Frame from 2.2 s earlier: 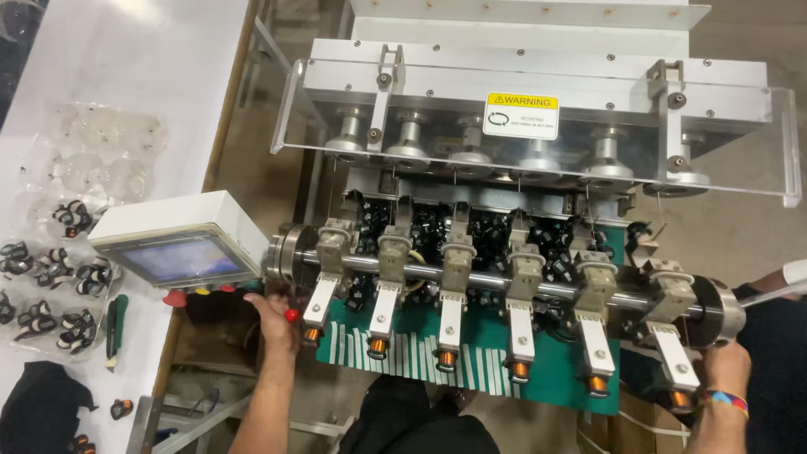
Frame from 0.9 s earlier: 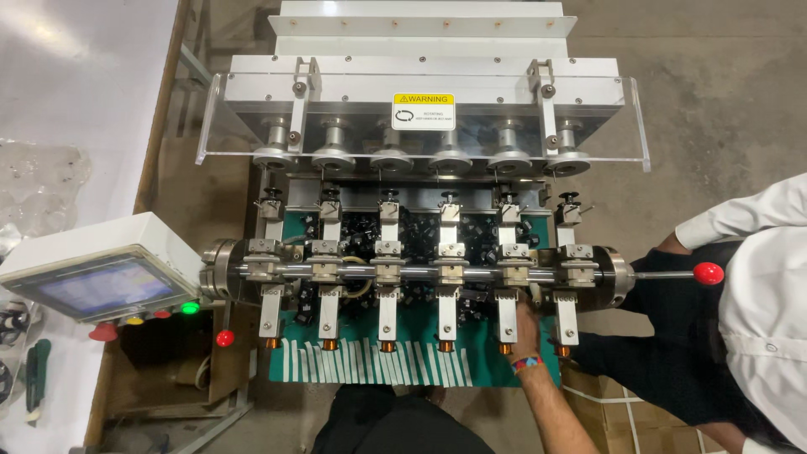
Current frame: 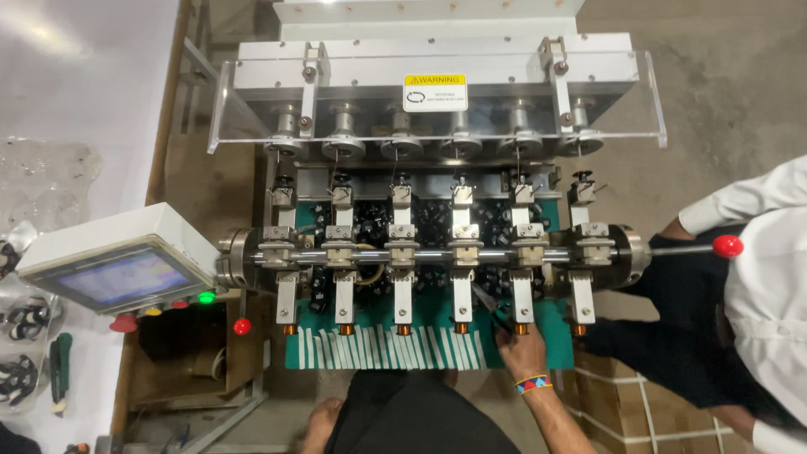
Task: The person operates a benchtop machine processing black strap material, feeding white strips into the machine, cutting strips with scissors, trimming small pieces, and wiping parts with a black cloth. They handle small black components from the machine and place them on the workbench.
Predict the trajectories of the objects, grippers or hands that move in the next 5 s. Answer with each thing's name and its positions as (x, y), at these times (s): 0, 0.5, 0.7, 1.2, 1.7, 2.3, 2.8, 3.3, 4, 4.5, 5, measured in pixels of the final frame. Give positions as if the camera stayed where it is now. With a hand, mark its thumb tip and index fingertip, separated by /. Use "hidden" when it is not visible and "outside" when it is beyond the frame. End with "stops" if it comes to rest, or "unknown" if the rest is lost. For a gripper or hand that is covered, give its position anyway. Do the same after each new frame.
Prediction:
black-handled scissors: (494, 311) (446, 368) (454, 367) (462, 361) (456, 360) (453, 364) (456, 367) (543, 397) (635, 252) (613, 256) (655, 291)
left hand: (355, 382)/(354, 391) (359, 381)/(357, 401) (369, 385)/(369, 394) (379, 385)/(372, 404) (371, 381)/(369, 392) (373, 374)/(370, 383) (376, 381)/(374, 387) (409, 384)/(408, 388) (564, 224)/(550, 225) (556, 234)/(540, 239) (576, 221)/(570, 217)
right hand: (495, 328)/(505, 312) (450, 385)/(459, 362) (458, 380)/(461, 355) (465, 371)/(468, 350) (458, 373)/(462, 352) (458, 378)/(460, 357) (465, 383)/(466, 363) (553, 409)/(547, 387) (635, 268)/(641, 235) (619, 267)/(619, 238) (664, 304)/(659, 272)

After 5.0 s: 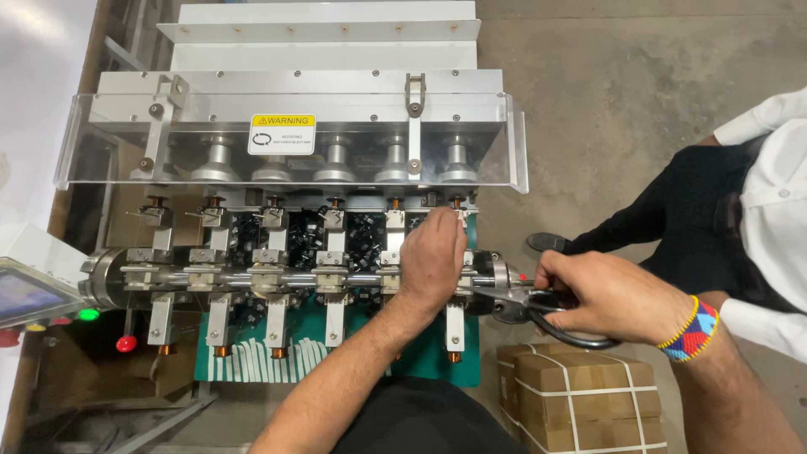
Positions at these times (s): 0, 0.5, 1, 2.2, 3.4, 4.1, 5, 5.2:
black-handled scissors: (535, 304) (541, 341) (486, 269) (443, 303) (393, 319) (333, 292) (274, 263) (268, 268)
left hand: (461, 222)/(455, 217) (485, 235)/(476, 234) (404, 212)/(396, 215) (383, 226)/(373, 230) (349, 227)/(342, 227) (266, 215)/(259, 216) (237, 234)/(228, 239) (234, 230)/(229, 233)
right hand: (541, 320)/(542, 282) (547, 362)/(550, 321) (490, 299)/(500, 253) (447, 337)/(448, 280) (403, 343)/(402, 299) (345, 311)/(343, 274) (282, 289)/(299, 243) (278, 285)/(284, 250)

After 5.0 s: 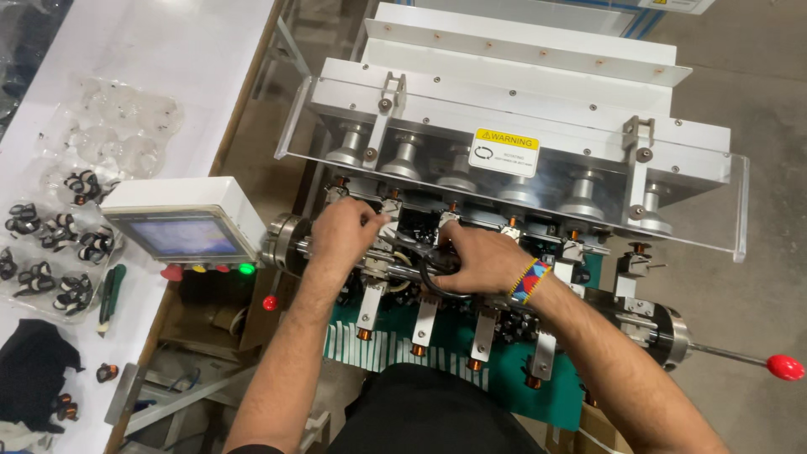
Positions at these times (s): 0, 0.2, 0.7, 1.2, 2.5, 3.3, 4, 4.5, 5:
black-handled scissors: (424, 256) (414, 259) (467, 338) (394, 261) hidden hidden hidden hidden hidden
copper-wound black bobbin: (601, 400) (601, 400) (601, 400) (601, 400) (601, 400) (601, 400) (601, 400) (573, 415) (466, 448)
left hand: (385, 217)/(371, 220) (382, 212)/(376, 214) (413, 233)/(411, 234) (342, 206)/(334, 212) (374, 216)/(368, 216) (415, 203)/(409, 200) (544, 374)/(530, 370) (564, 399)/(556, 403) (454, 435)/(472, 412)
right hand: (434, 286)/(448, 241) (424, 279)/(431, 244) (481, 361)/(474, 318) (402, 293)/(414, 250) (534, 344)/(543, 327) (507, 429)/(511, 417) (537, 417)/(541, 405) (565, 352)/(548, 353) (473, 395)/(471, 429)

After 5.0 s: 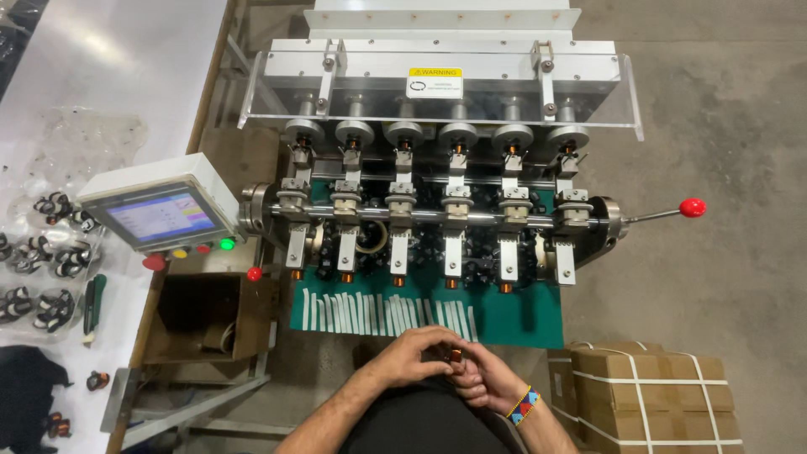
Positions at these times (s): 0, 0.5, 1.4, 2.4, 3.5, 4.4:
copper-wound black bobbin: (455, 357) (401, 320) (432, 332) (415, 331) (430, 352) (520, 325)
white tape strip: (473, 323) (473, 323) (473, 323) (432, 333) (434, 352) hidden
left hand: (449, 369)/(462, 344) (406, 337)/(419, 325) (427, 343)/(425, 325) (424, 342)/(429, 320) (424, 356)/(440, 339) (487, 295)/(504, 272)
right hand: (463, 340)/(466, 369) (430, 358)/(427, 367) (466, 314)/(467, 300) (436, 348)/(441, 331) (450, 347)/(459, 332) (500, 324)/(506, 311)

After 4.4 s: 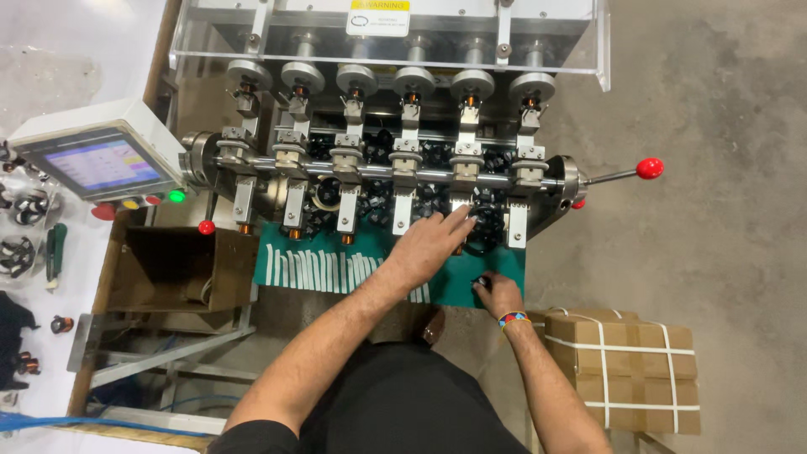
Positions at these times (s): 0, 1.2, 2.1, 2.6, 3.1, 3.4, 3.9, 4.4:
copper-wound black bobbin: (458, 250) (378, 298) (400, 282) (385, 300) (383, 294) (360, 284) (365, 305) (389, 302)
white tape strip: (426, 293) (426, 293) (426, 293) (426, 293) (416, 291) (394, 308) (384, 310) (401, 303)
left hand: (447, 249)/(465, 225) (385, 311)/(398, 291) (401, 291)/(407, 275) (392, 313)/(388, 294) (399, 308)/(406, 278) (385, 299)/(390, 277) (372, 307)/(392, 289) (403, 313)/(409, 295)
right hand: (468, 282)/(476, 269) (414, 287)/(410, 320) (390, 313)/(387, 328) (419, 266)/(421, 259) (408, 296)/(411, 278) (400, 322)/(398, 326) (398, 295)/(401, 285) (404, 302)/(405, 292)

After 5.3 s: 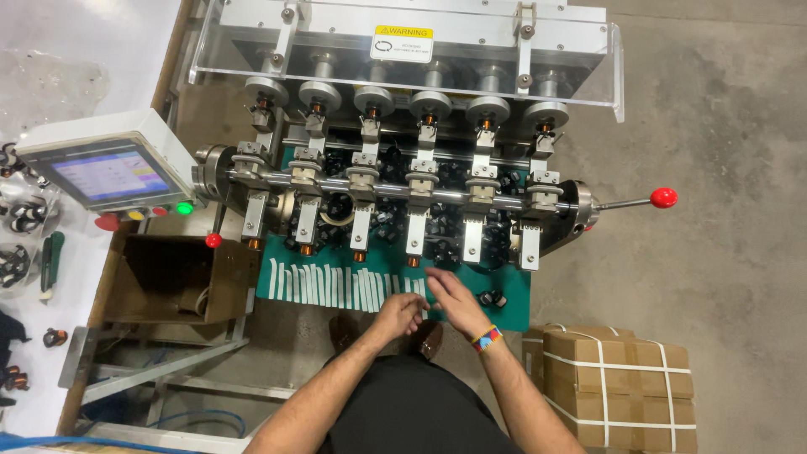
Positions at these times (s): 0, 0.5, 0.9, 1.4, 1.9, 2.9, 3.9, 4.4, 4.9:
copper-wound black bobbin: (414, 261) (383, 322) (370, 289) (374, 317) (404, 286) (377, 304) (388, 313) (417, 323) (461, 298)
white tape strip: (421, 294) (421, 294) (421, 294) (421, 294) (421, 294) (411, 306) (406, 312) (419, 321) hidden
left hand: (429, 294)/(435, 301) (388, 334)/(399, 309) (386, 307)/(396, 290) (385, 320)/(397, 306) (403, 293)/(409, 282) (394, 319)/(402, 288) (392, 330)/(402, 276) (420, 327)/(418, 308) (366, 244)/(361, 233)
right hand: (431, 278)/(428, 271) (415, 311)/(414, 338) (406, 328)/(400, 337) (401, 317)/(402, 326) (405, 329)/(400, 339) (405, 309)/(409, 295) (413, 308)/(411, 297) (422, 333)/(423, 314) (457, 301)/(463, 290)

